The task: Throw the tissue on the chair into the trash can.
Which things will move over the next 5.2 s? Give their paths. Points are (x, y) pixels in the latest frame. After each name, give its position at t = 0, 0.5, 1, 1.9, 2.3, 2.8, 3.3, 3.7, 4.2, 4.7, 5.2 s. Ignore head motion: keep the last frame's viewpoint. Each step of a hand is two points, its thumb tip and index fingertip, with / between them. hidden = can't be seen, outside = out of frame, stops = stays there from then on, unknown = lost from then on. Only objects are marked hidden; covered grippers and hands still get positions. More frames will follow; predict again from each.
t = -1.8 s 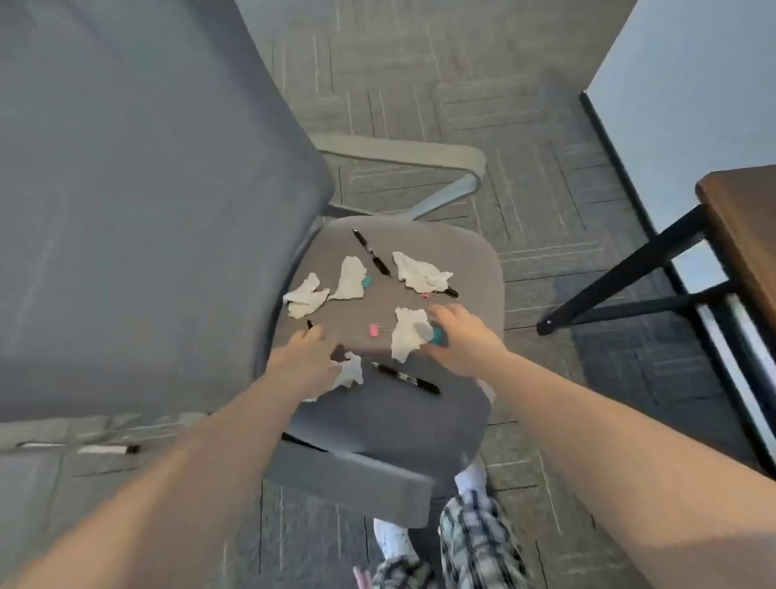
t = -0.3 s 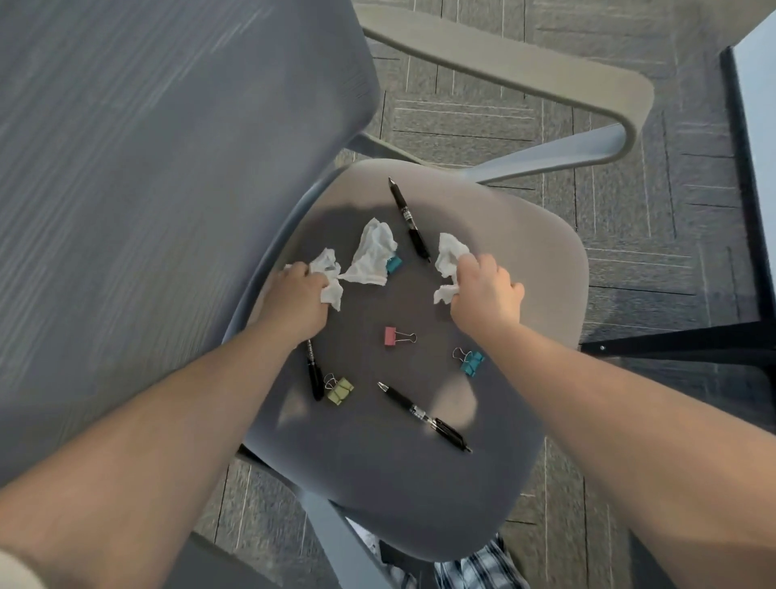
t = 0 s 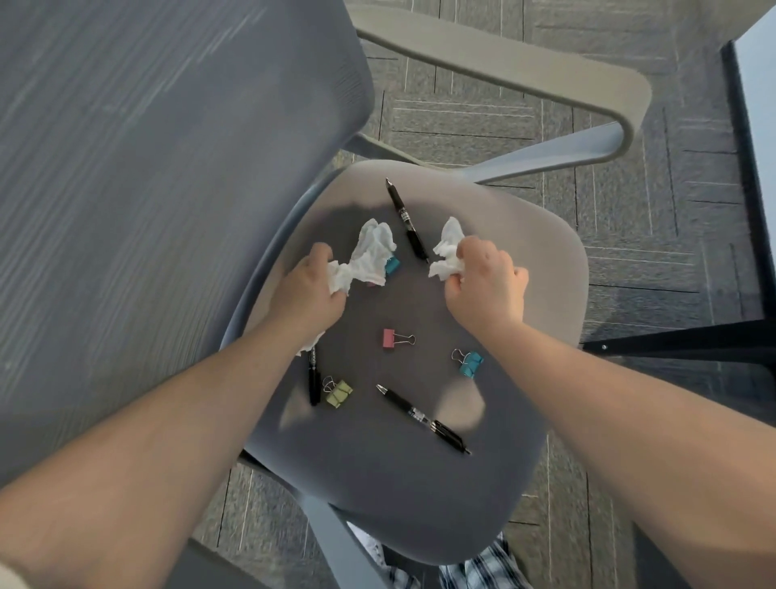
crumpled white tissue: (308, 346) (351, 309) (339, 318) (449, 413) outside outside outside outside outside hidden hidden
crumpled white tissue: (441, 270) (445, 267) (458, 275) (634, 450) outside outside outside outside outside hidden hidden
crumpled white tissue: (339, 277) (370, 233) (367, 252) (554, 351) outside outside outside outside outside hidden hidden
crumpled white tissue: (450, 242) (454, 240) (467, 250) (658, 422) outside outside outside outside outside outside outside
left hand: (341, 287)/(327, 262) (382, 237)/(364, 241) (364, 268)/(358, 258) (536, 370)/(523, 346) outside outside outside outside outside outside outside
right hand: (465, 274)/(464, 258) (464, 273)/(464, 244) (477, 282)/(477, 252) (673, 477)/(671, 429) outside outside outside outside outside outside outside

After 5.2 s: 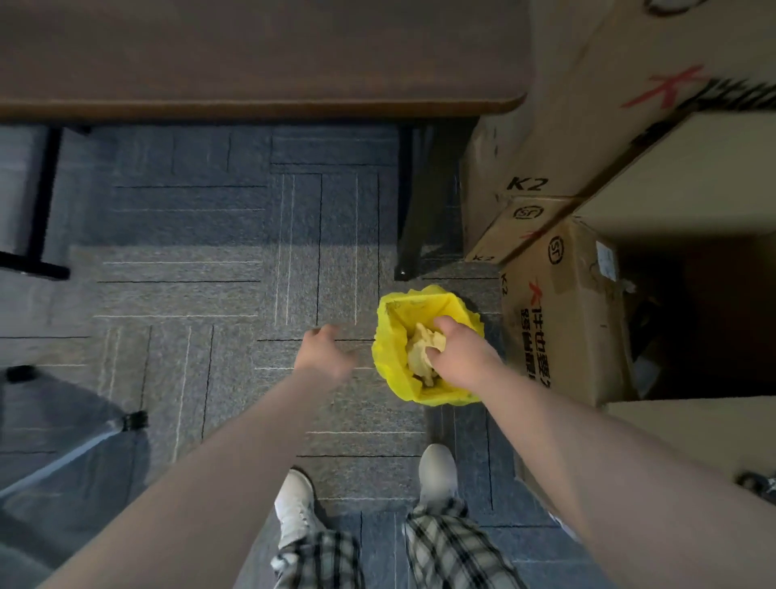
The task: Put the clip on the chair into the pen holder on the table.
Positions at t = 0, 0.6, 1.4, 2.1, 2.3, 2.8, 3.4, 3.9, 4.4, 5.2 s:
left hand: (354, 350)/(338, 325) outside outside outside outside outside outside outside outside outside
right hand: (426, 344)/(433, 323) (36, 419)/(34, 361) outside outside outside outside outside outside outside outside

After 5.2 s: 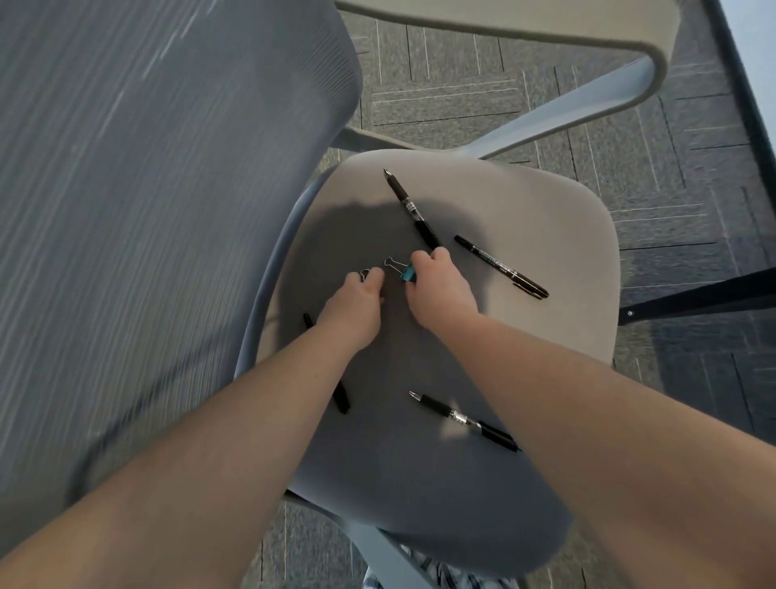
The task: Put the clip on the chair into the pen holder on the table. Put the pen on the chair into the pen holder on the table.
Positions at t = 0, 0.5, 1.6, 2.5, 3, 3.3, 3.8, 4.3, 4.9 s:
pink binder clip: (366, 274) (391, 243) hidden hidden hidden hidden hidden hidden hidden
blue binder clip: (406, 273) (482, 253) hidden hidden hidden hidden hidden hidden hidden
left hand: (381, 294)/(372, 287) (382, 250)/(378, 248) unknown
right hand: (414, 278)/(418, 271) (490, 261)/(492, 261) unknown

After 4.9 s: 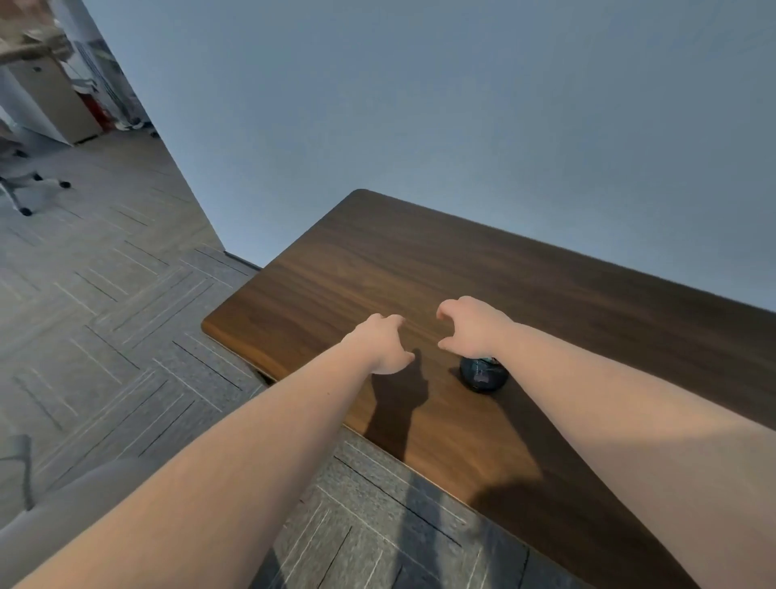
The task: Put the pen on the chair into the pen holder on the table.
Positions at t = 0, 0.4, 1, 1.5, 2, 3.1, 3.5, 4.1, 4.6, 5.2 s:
black click pen: outside outside outside outside outside (70, 555) (58, 560) (55, 519) (132, 463) (378, 325)
black click pen: hidden outside outside outside outside outside outside outside (32, 470) (295, 322)
black capped pen: outside outside outside outside outside outside outside outside outside (267, 360)
black capped pen: (81, 556) (81, 556) (81, 556) (81, 556) (81, 556) (66, 566) (69, 564) (70, 518) (145, 459) (374, 323)
left hand: (413, 351)/(400, 314) (235, 421)/(226, 375) outside outside outside outside outside outside (43, 485)/(19, 433) (303, 329)/(310, 328)
right hand: (441, 340)/(436, 312) (267, 401)/(266, 358) outside outside outside (65, 567)/(63, 556) (77, 560)/(72, 555) (60, 541)/(65, 531) (138, 485)/(132, 476) (373, 349)/(373, 343)

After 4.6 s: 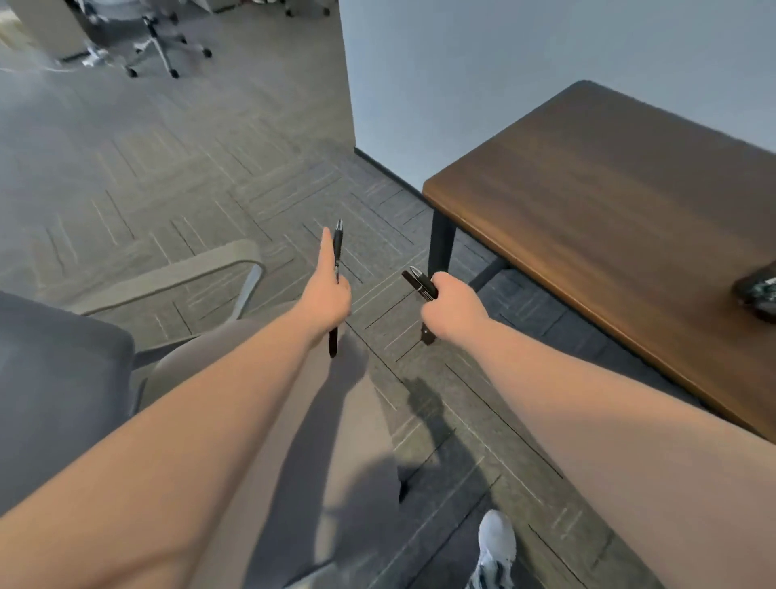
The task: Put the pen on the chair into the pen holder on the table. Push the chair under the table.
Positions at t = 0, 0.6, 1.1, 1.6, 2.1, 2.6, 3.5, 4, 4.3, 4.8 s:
black click pen: (426, 283) (769, 196) outside outside outside outside hidden hidden hidden hidden
black click pen: (337, 264) (762, 148) outside outside outside outside hidden hidden hidden hidden
black capped pen: (333, 330) (763, 171) outside outside outside outside hidden hidden hidden hidden
black capped pen: (418, 287) (760, 194) outside outside outside outside hidden hidden hidden hidden
left hand: (345, 280)/(328, 227) (685, 177)/(685, 181) outside outside outside outside outside/(751, 225) (521, 503)/(477, 379) outside unknown
right hand: (428, 304)/(424, 295) (769, 220)/(756, 216) outside outside outside outside outside (644, 505)/(629, 371) outside/(354, 498) unknown

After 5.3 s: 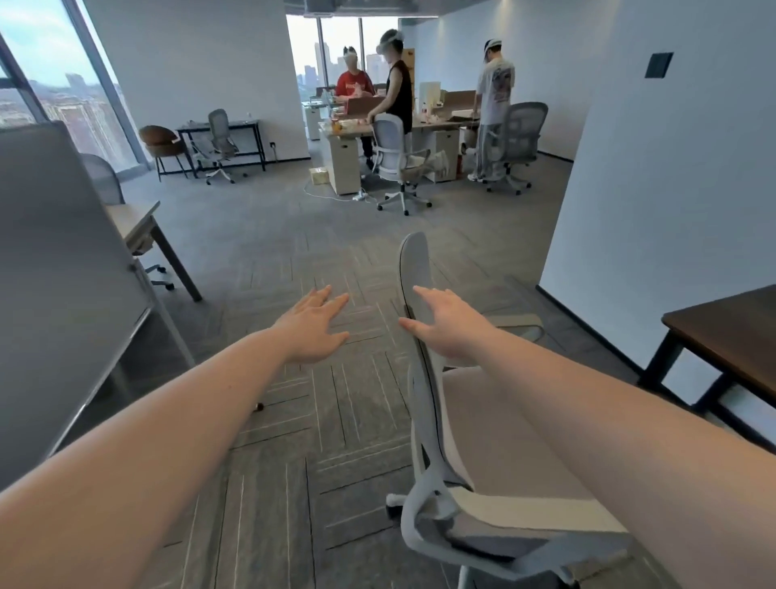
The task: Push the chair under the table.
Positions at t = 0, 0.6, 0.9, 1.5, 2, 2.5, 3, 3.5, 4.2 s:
gray office chair: (473, 437) (473, 437) (473, 437) (483, 439) (529, 476) (626, 564) outside outside outside
left hand: (350, 331)/(347, 289) (379, 288)/(390, 240) (399, 288)/(416, 247) (433, 328)/(436, 302) (547, 417)/(517, 371) (759, 570)/(681, 487) outside outside outside
right hand: (399, 319)/(415, 283) (395, 301)/(414, 264) (400, 314)/(412, 276) (487, 373)/(460, 319) (646, 481)/(600, 424) outside outside outside outside

